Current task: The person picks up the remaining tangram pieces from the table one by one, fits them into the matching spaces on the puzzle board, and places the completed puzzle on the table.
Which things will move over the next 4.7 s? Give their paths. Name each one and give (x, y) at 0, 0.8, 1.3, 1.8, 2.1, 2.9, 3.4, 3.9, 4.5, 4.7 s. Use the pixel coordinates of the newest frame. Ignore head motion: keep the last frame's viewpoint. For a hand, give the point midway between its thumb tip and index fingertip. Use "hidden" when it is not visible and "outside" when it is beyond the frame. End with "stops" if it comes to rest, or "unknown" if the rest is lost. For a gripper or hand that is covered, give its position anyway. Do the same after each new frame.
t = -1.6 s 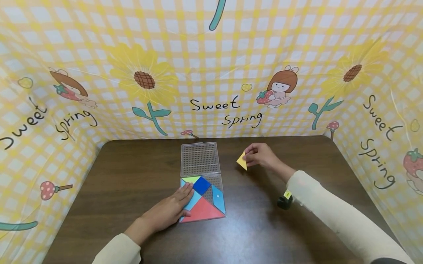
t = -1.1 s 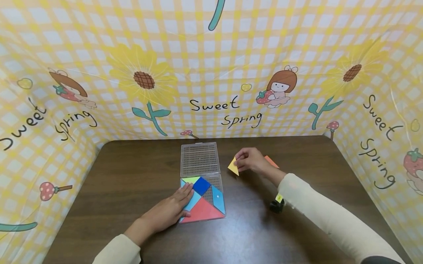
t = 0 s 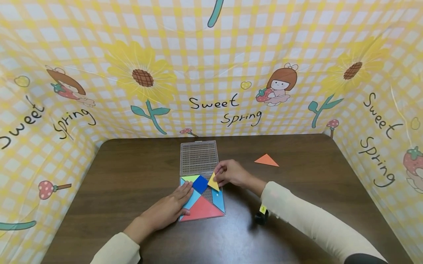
small yellow triangle tangram piece: (213, 183) (208, 191) stops
right hand: (207, 176) (202, 186) (201, 186) (202, 186) (201, 185) (201, 183) (203, 178) (230, 159) (248, 152) (251, 151)

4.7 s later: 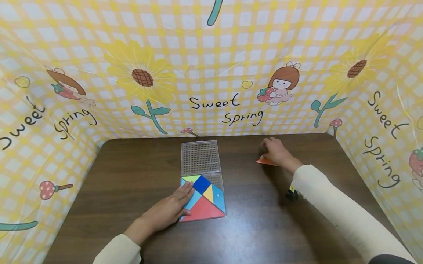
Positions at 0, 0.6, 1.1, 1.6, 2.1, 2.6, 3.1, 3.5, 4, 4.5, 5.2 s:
orange triangle tangram piece: (266, 161) (267, 160) (268, 162) (269, 156) (270, 151) (268, 145) (262, 145) (258, 147) (253, 149) (248, 149) (240, 150)
right hand: (252, 151) (258, 159) (260, 160) (258, 155) (262, 148) (259, 144) (254, 143) (250, 145) (244, 146) (239, 146) (232, 148)

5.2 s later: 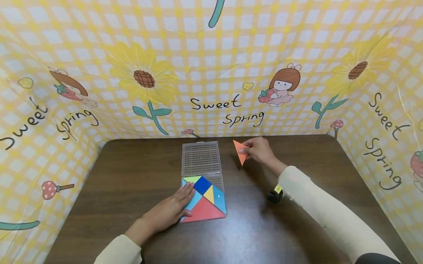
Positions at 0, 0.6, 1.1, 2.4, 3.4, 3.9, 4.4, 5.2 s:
orange triangle tangram piece: (241, 151) (235, 154) (229, 157) (215, 174) (215, 180) (216, 179) (216, 180) hidden
right hand: (232, 149) (226, 152) (221, 154) (206, 169) (206, 175) stops

